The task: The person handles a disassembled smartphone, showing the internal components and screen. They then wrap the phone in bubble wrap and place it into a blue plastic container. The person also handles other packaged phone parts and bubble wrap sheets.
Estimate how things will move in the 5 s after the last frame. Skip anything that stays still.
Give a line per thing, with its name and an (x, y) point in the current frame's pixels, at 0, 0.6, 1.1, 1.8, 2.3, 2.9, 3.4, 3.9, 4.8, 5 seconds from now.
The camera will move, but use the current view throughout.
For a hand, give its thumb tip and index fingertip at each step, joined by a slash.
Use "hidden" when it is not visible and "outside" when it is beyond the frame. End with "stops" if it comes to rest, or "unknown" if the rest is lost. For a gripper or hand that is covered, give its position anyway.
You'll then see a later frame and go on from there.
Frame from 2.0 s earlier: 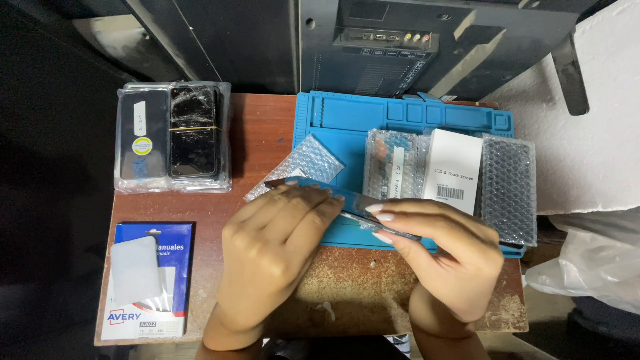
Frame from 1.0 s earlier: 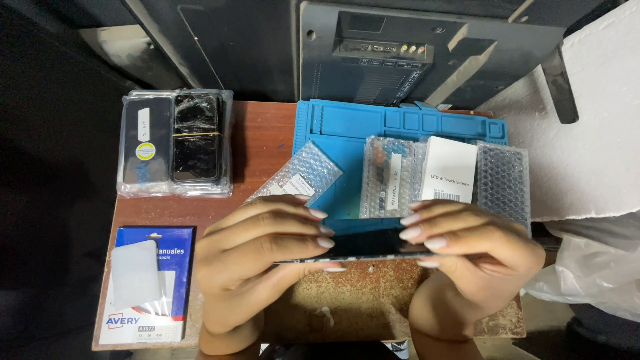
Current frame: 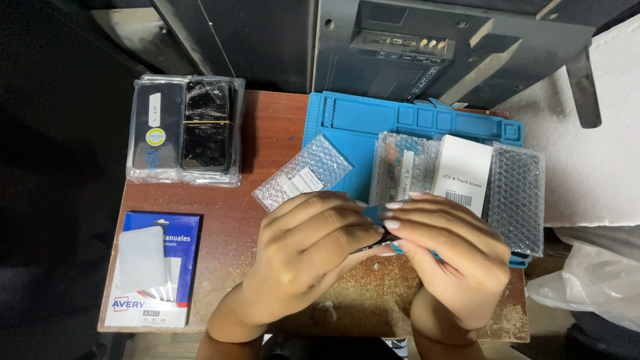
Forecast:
black smartphone screen assembly: (376, 224) (386, 225) (388, 222) (380, 211) (371, 203) (376, 231) (353, 209) (356, 218) (450, 208) (432, 219)
left hand: (389, 252)/(378, 232) (354, 241)/(361, 223) (362, 254)/(366, 234) (372, 254)/(378, 237) (372, 242)/(383, 227) (382, 248)/(374, 229) (346, 182)/(338, 173) (334, 182)/(350, 149) (344, 200)/(314, 150) (334, 206)/(299, 151)
right hand: (395, 230)/(391, 225) (438, 224)/(432, 216) (432, 205)/(417, 210) (409, 214)/(406, 190) (380, 242)/(386, 247) (418, 233)/(450, 210) (371, 235)/(420, 152) (344, 250)/(361, 152) (461, 189)/(445, 170) (446, 212)/(436, 208)

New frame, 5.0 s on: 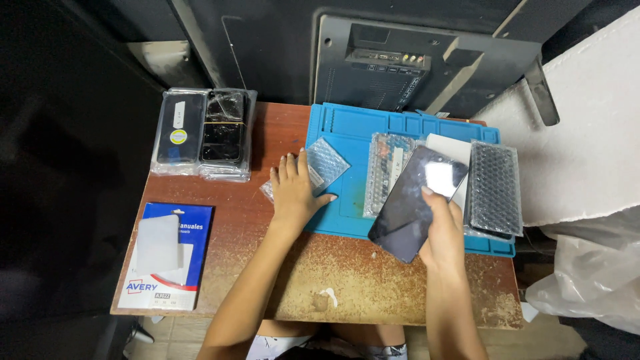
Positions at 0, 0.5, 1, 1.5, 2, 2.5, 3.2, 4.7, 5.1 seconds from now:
black smartphone screen assembly: (418, 203) (451, 185) (429, 195) (387, 218) (404, 213) (414, 200) (400, 200) (348, 211) (335, 214)
clear bubble wrap pouch: (311, 172) (316, 171) (264, 175) (250, 167) (287, 170) (323, 178) (314, 191) (371, 217) (352, 213)
left hand: (332, 200)/(301, 150) (332, 195)/(299, 144) (271, 172)/(294, 159) (265, 205)/(276, 146) (276, 209)/(283, 152) (304, 227)/(307, 173) (322, 230)/(325, 216) (328, 208)/(325, 204) (314, 203)/(313, 202)
right hand: (430, 195)/(422, 194) (463, 187)/(475, 169) (441, 199)/(456, 168) (403, 213)/(406, 196) (424, 210)/(427, 190) (429, 201)/(430, 187) (402, 209)/(418, 192) (376, 207)/(372, 200) (339, 240)/(345, 208)

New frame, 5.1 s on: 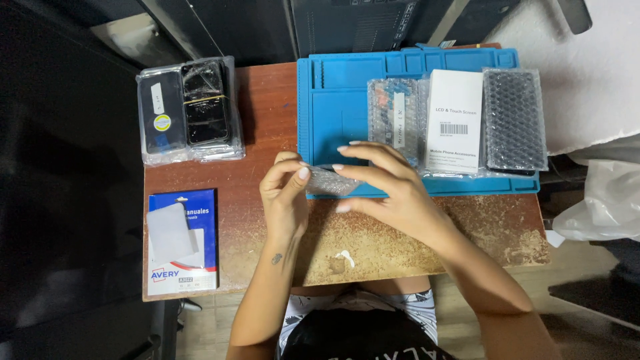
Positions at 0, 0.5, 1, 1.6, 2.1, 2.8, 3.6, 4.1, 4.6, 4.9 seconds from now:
black smartphone screen assembly: (330, 177) (345, 181) (353, 188) (372, 201) (374, 205) (360, 201) (394, 156) (396, 120) stops
clear bubble wrap pouch: (330, 182) (342, 189) (351, 192) (373, 204) (376, 207) (360, 203) (394, 153) (396, 118) stops
left hand: (308, 168)/(307, 167) (332, 181)/(322, 171) (339, 195)/(347, 199) (363, 213)/(370, 203) (369, 220)/(382, 213) (358, 209)/(350, 180) (373, 167)/(369, 184) (389, 116)/(371, 129) (397, 125)/(373, 92) (397, 125)/(371, 93)
right hand: (338, 205)/(338, 170) (356, 179)/(348, 183) (363, 196)/(364, 196) (379, 208)/(378, 207) (398, 209)/(400, 206) (386, 199)/(386, 198) (443, 168)/(439, 149) (427, 186)/(420, 171) (425, 157)/(451, 133) (428, 159)/(437, 139)

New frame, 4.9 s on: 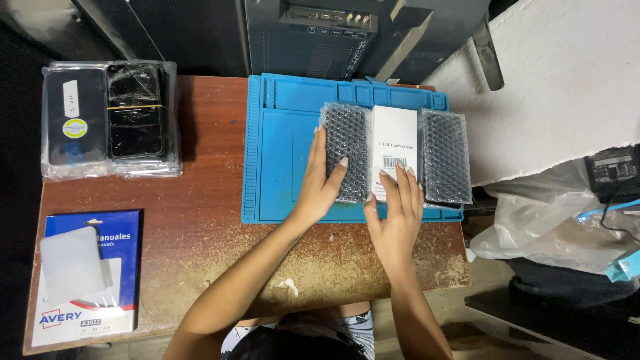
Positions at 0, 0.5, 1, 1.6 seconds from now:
left hand: (346, 161)/(322, 126) (337, 142)/(315, 125) (343, 142)/(319, 125) (347, 156)/(313, 122)
right hand: (373, 195)/(381, 176) (470, 147)/(465, 143) (455, 153)/(449, 151) (466, 157)/(475, 144)

